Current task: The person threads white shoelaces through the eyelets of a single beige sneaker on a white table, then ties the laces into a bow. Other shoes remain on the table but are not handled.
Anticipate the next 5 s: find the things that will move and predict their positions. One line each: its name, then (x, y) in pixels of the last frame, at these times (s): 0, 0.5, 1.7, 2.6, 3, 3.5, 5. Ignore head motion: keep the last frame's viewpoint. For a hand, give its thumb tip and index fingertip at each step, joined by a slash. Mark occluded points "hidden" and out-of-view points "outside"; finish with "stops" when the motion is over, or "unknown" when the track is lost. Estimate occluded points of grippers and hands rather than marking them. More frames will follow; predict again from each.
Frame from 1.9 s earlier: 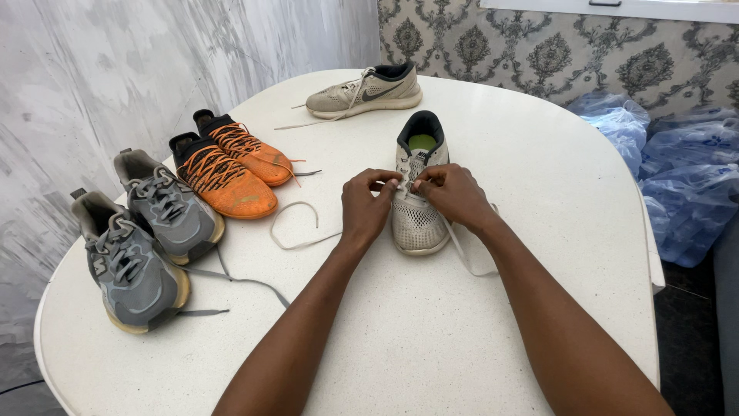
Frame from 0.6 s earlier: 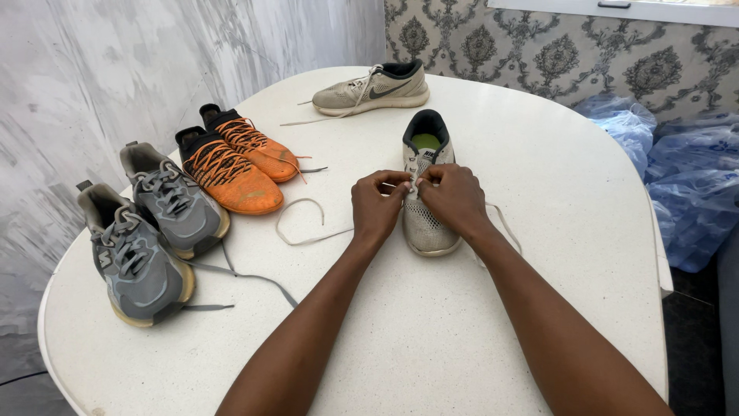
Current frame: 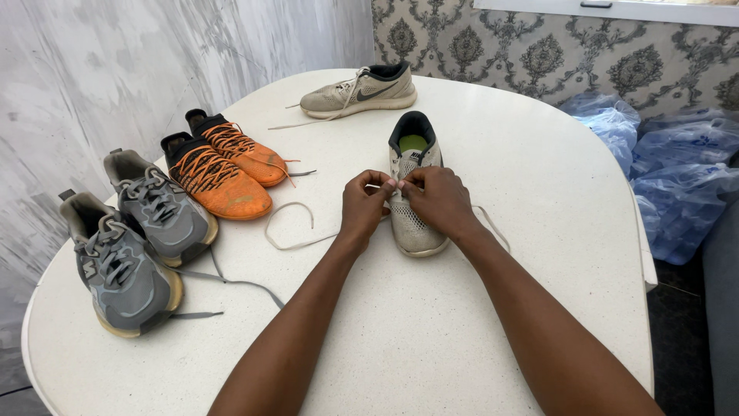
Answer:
white shoelace: (396, 187) (393, 189) (382, 181) (373, 183) (390, 189) (383, 182) (383, 180)
left hand: (394, 182)/(393, 186) (388, 185)/(389, 189) (324, 156)/(331, 158) (272, 153)/(260, 147) (384, 182)/(381, 192) (333, 157)/(342, 178) (338, 164)/(346, 180)
right hand: (403, 186)/(406, 190) (402, 188)/(408, 193) (397, 189)/(406, 199) (403, 185)/(408, 195) (407, 181)/(410, 192) (406, 174)/(408, 187) (417, 175)/(413, 177)

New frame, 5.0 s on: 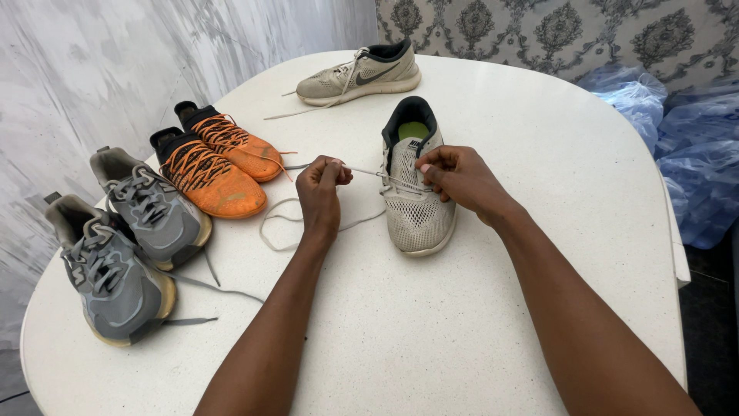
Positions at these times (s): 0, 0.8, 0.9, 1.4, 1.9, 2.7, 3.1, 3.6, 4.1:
left hand: (336, 161)/(346, 178) (389, 172)/(386, 175) (388, 172)/(385, 175) (389, 172)/(389, 168) (390, 177)/(393, 173) (385, 166)/(386, 181) (392, 178)/(391, 180) (395, 181)/(391, 175) (389, 176)/(384, 179)
right hand: (423, 170)/(418, 172) (408, 186)/(414, 187) (407, 184)/(414, 187) (401, 178)/(401, 180) (410, 178)/(402, 177) (402, 179)/(400, 186) (404, 183)/(402, 182) (405, 185)/(403, 180) (402, 180)/(400, 184)

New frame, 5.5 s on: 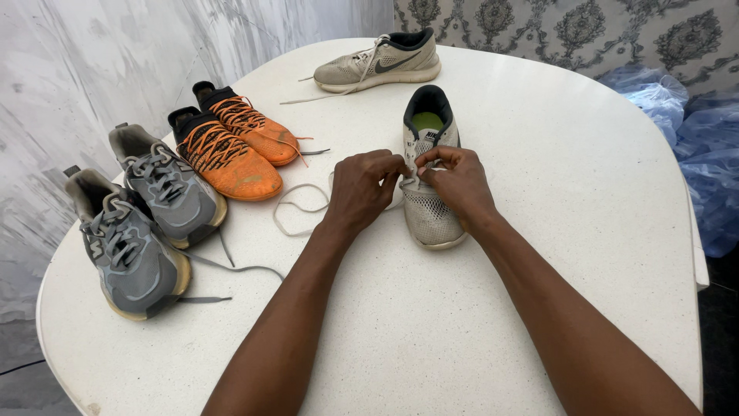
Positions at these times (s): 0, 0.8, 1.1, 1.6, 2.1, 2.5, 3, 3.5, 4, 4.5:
beige sneaker: (432, 169) (429, 170) (429, 171) (430, 170) (430, 170) (429, 169) (432, 170) (446, 176) stops
white shoelace: (411, 177) (412, 180) (408, 177) (408, 176) (408, 178) (404, 171) (392, 152) (401, 168) (414, 147) (420, 154)
left hand: (400, 168)/(406, 171) (397, 172)/(411, 175) (381, 166)/(403, 172) (373, 168)/(401, 171) (371, 175)/(401, 177) (368, 163)/(377, 175) (368, 139)/(378, 127) (371, 150)/(376, 139) (404, 142)/(397, 161) (331, 106)/(326, 110)
right hand: (421, 173)/(416, 169) (420, 174)/(416, 173) (415, 172)/(413, 171) (419, 172)/(416, 176) (415, 176)/(414, 174) (413, 174)/(411, 172) (403, 200)/(401, 182) (407, 173)/(410, 171) (423, 157)/(420, 140) (445, 135)/(438, 125)

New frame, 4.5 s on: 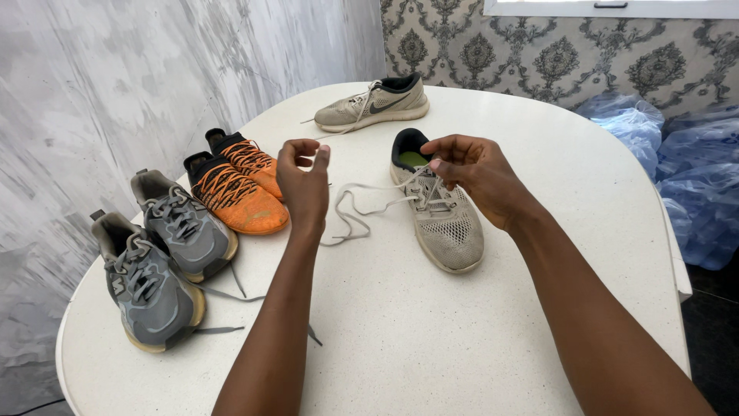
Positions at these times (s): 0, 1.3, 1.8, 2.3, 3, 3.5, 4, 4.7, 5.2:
white shoelace: (410, 183) (446, 183) (456, 218) (451, 197) (448, 170) (418, 176) (407, 173) (408, 175) (404, 182)
left hand: (330, 144)/(325, 147) (422, 202)/(411, 211) (436, 223)/(414, 222) (440, 215)/(424, 217) (432, 186)/(436, 194) (412, 170)/(416, 180) (370, 181)/(371, 193) (375, 180)/(373, 186) (344, 197)/(343, 204)
right hand: (431, 165)/(424, 156) (537, 130)/(549, 105) (506, 132)/(508, 108) (529, 112)/(538, 87) (503, 132)/(501, 111) (420, 169)/(411, 186) (444, 158)/(450, 181) (439, 172)/(445, 181) (460, 171)/(461, 172)

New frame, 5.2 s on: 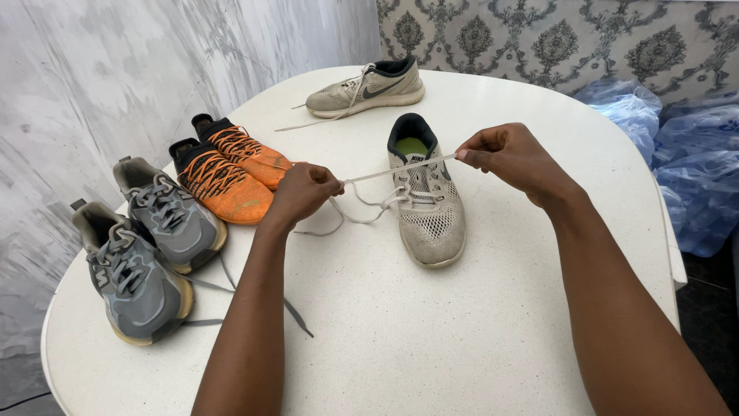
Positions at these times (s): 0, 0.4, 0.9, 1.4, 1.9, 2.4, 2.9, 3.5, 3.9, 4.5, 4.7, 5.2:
white shoelace: (401, 170) (405, 180) (419, 174) (415, 172) (424, 189) (422, 196) (428, 194) (432, 195) (434, 192) stops
left hand: (339, 185)/(338, 193) (334, 195)/(331, 168) (421, 178)/(421, 157) (423, 175)/(420, 176) (419, 189)/(418, 186) (419, 192)/(416, 190) (424, 191)/(422, 190) (429, 190)/(426, 190) stops
right hand: (457, 158)/(459, 160) (455, 161)/(459, 160) (421, 180)/(425, 173) (429, 167)/(429, 162) (445, 173)/(433, 158) (440, 177)/(433, 182) (436, 180)/(432, 182) (437, 182)/(428, 178) (442, 188)/(442, 180) (446, 186)/(444, 185) stops

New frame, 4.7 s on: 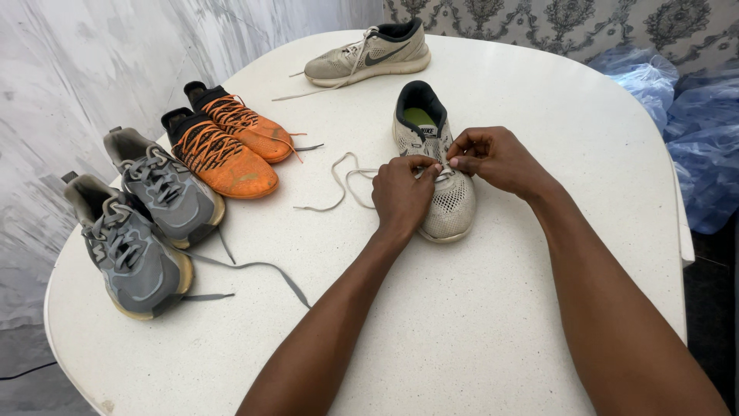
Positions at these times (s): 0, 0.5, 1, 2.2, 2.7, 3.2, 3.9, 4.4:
white shoelace: (445, 171) (444, 169) (452, 161) (459, 154) (453, 160) (453, 162) (453, 157) (457, 145)
left hand: (438, 169)/(436, 167) (439, 168)/(436, 166) (440, 166)/(435, 166) (442, 168)/(434, 172) (440, 171)/(434, 171) (439, 171)/(434, 171) (441, 169)/(434, 169) (433, 154)/(426, 157)
right hand: (452, 163)/(450, 161) (452, 165)/(451, 163) (462, 148)/(462, 150) (503, 102)/(492, 114) (497, 103)/(481, 124) (467, 149)/(470, 153) (483, 121)/(476, 131) (502, 83)/(498, 95)

